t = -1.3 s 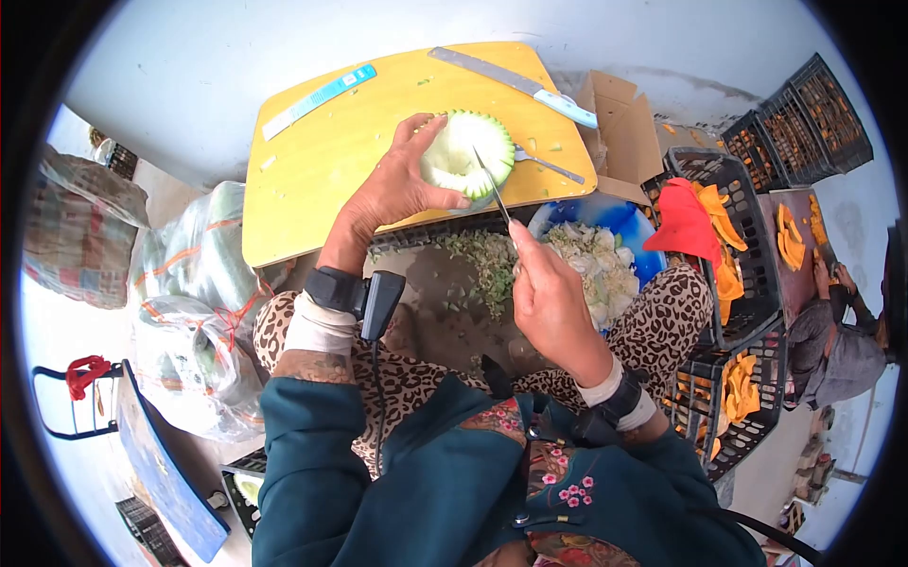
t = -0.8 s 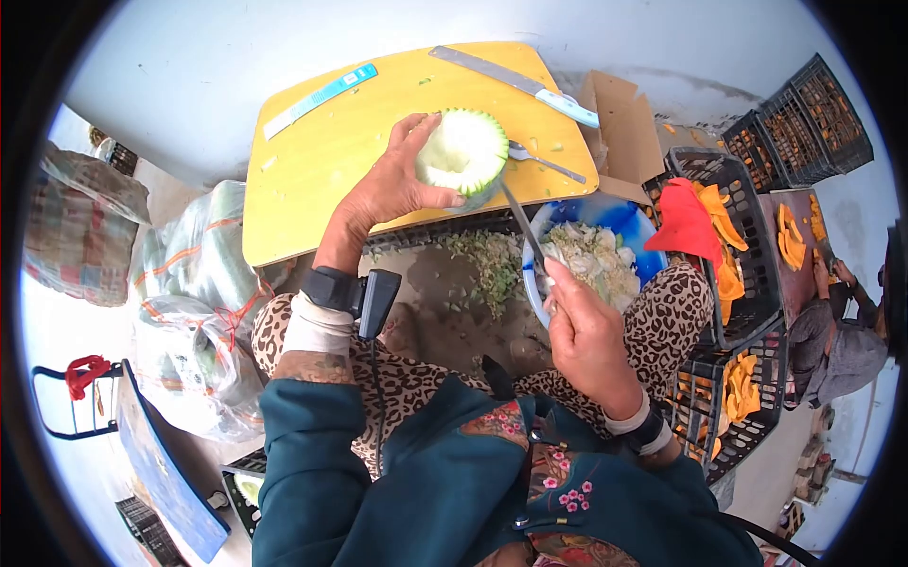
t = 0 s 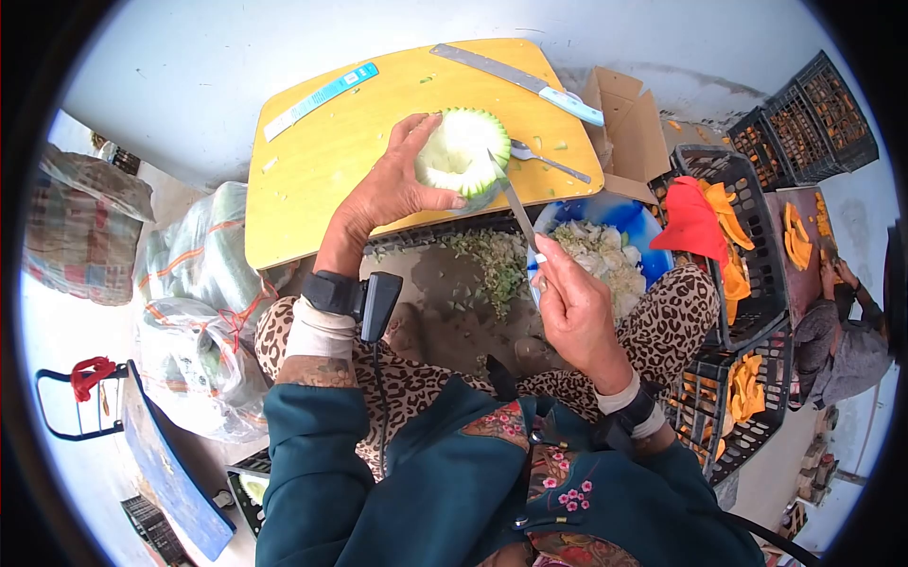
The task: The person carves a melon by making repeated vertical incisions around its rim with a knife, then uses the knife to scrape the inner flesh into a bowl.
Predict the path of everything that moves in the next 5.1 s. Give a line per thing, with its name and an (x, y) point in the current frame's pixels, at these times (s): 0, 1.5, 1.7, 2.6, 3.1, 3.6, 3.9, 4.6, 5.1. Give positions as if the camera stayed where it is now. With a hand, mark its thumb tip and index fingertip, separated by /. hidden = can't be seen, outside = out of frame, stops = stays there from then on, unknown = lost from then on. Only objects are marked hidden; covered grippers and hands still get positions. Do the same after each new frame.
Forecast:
small pointed carving knife: (522, 220) (518, 208) (502, 187) (524, 239) (525, 268) (574, 272) (546, 235) (525, 217) (523, 218)
right hand: (549, 282)/(541, 236) (552, 281)/(541, 232) (532, 258)/(524, 210) (563, 312)/(552, 271) (541, 319)/(539, 279) (600, 331)/(590, 290) (573, 309)/(566, 261) (551, 284)/(545, 239) (553, 293)/(545, 244)

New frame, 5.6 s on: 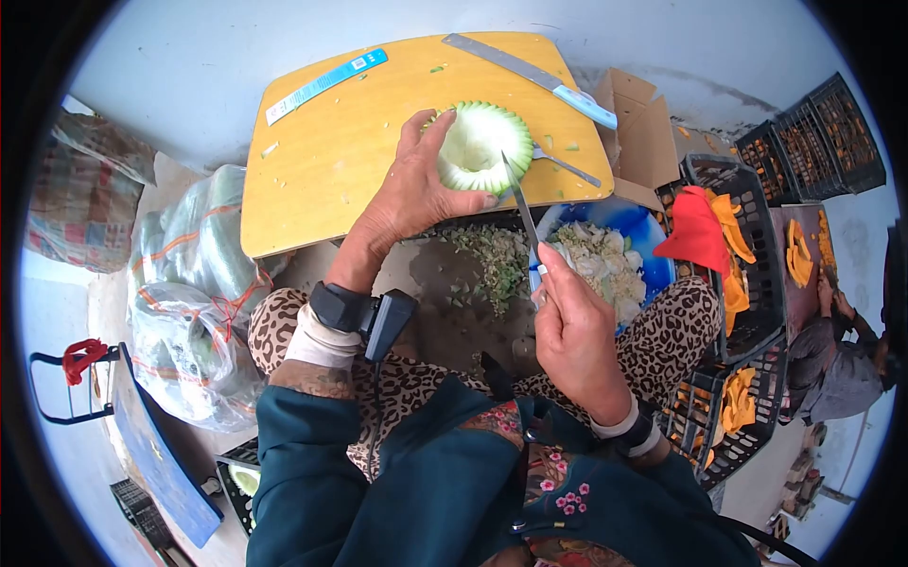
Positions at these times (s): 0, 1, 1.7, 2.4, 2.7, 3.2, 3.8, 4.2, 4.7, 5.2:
small pointed carving knife: (526, 215) (509, 208) (524, 228) (515, 217) (512, 215) (510, 215) (516, 216) (513, 214) (505, 205) (499, 193)
left hand: (490, 204)/(448, 114) (485, 210)/(448, 118) (471, 199)/(429, 116) unknown
right hand: (551, 302)/(546, 245) (530, 287)/(525, 236) (551, 305)/(544, 258) (543, 293)/(536, 246) (540, 292)/(532, 242) (541, 293)/(532, 243) (546, 295)/(537, 246) (550, 294)/(539, 246) (537, 283)/(526, 233) (522, 266)/(522, 212)

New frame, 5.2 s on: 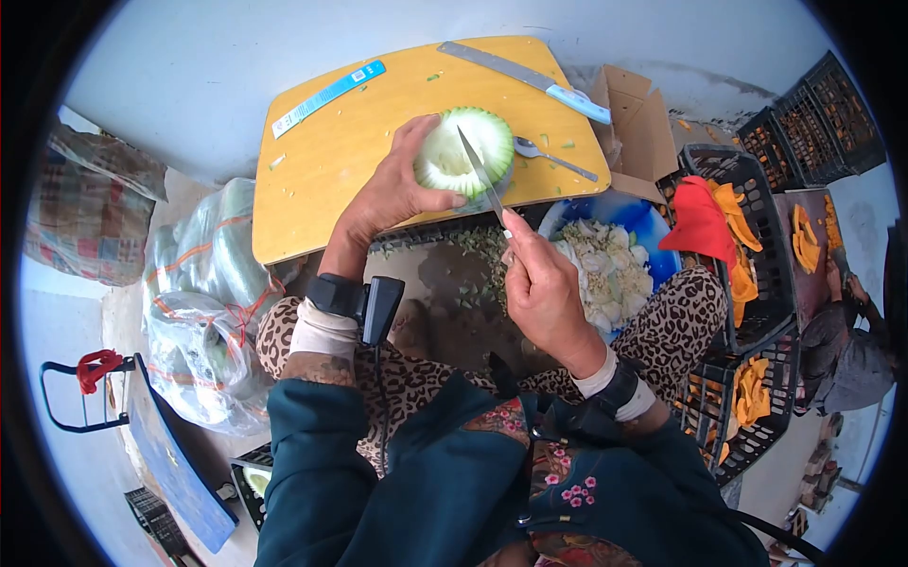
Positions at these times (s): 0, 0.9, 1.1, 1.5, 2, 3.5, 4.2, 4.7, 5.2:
small pointed carving knife: (490, 190) (508, 259) (525, 226) (527, 216) (526, 219) (505, 187) (529, 246) (522, 211) (518, 211)
right hand: (517, 259)/(512, 207) (557, 311)/(538, 269) (562, 299)/(552, 250) (557, 292)/(549, 244) (555, 293)/(548, 246) (529, 267)/(522, 210) (553, 322)/(547, 268) (554, 288)/(545, 240) (550, 279)/(539, 235)

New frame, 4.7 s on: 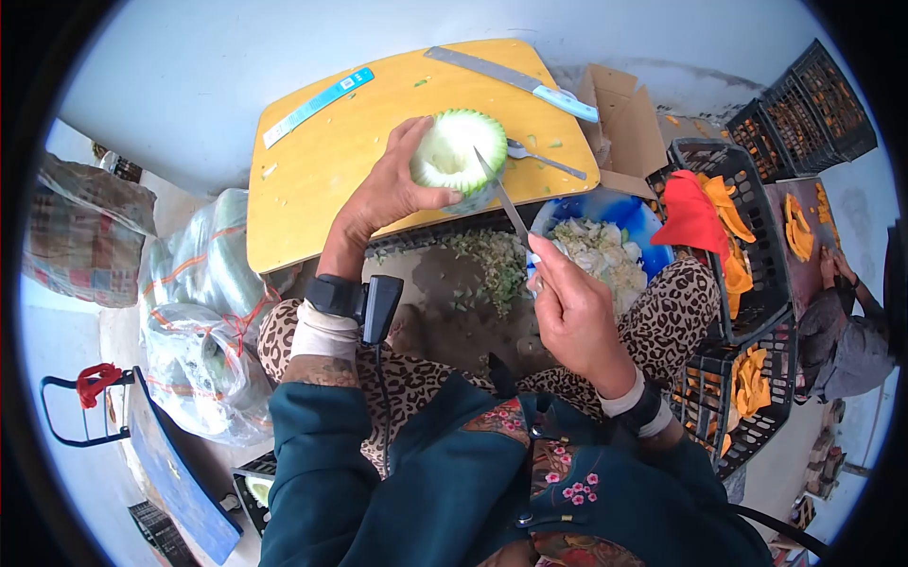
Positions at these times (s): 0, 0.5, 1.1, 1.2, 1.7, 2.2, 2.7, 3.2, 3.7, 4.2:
small pointed carving knife: (511, 211) (507, 211) (509, 207) (511, 210) (505, 205) (491, 185) (497, 186) (506, 215) (534, 245) (510, 233)
right hand: (545, 286)/(534, 238) (541, 277)/(529, 234) (545, 277)/(533, 233) (548, 280)/(535, 235) (538, 271)/(527, 227) (521, 258)/(516, 210) (523, 256)/(520, 206) (527, 277)/(526, 235) (558, 307)/(556, 266) (500, 306)/(515, 249)

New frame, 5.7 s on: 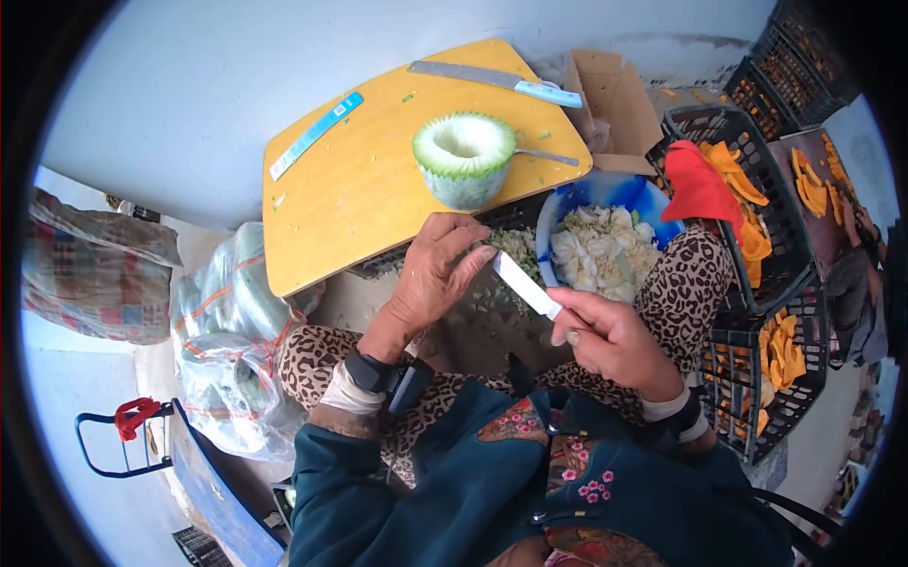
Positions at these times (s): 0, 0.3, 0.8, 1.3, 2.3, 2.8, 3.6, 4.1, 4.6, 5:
small pointed carving knife: (531, 291) (578, 253) (540, 214) (521, 214) (518, 214) (518, 210) (488, 174) (510, 226) (532, 247) (510, 213)
left hand: (488, 258)/(483, 231) (440, 230)/(439, 222) (480, 187)/(415, 130) unknown
right hand: (570, 338)/(547, 297) (609, 310)/(595, 267) (565, 279)/(562, 232) (553, 280)/(542, 233) (552, 283)/(542, 236) (563, 281)/(546, 229) (524, 245)/(508, 195) (539, 289)/(526, 240) (565, 304)/(553, 259) (546, 277)/(533, 233)

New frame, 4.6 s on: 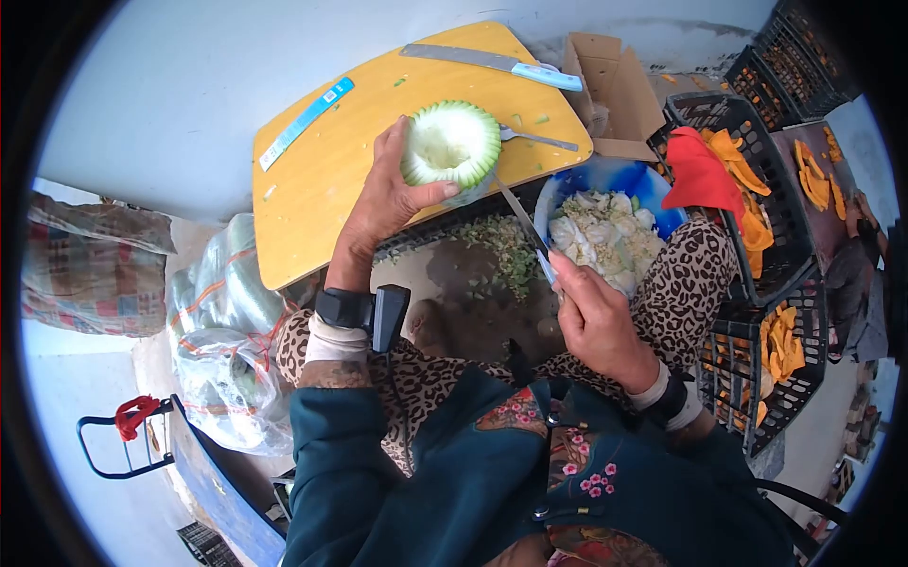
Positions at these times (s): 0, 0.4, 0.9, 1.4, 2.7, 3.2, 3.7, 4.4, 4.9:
small pointed carving knife: (533, 237) (510, 201) (506, 199) (504, 198) (504, 198) (504, 195) (498, 188) (495, 181) (474, 154)
right hand: (567, 296)/(556, 250) (548, 269)/(535, 223) (546, 270)/(531, 221) (542, 270)/(530, 218) (542, 275)/(530, 221) (541, 277)/(528, 219) (539, 263)/(522, 212) (532, 257)/(521, 202) (509, 232)/(500, 181)

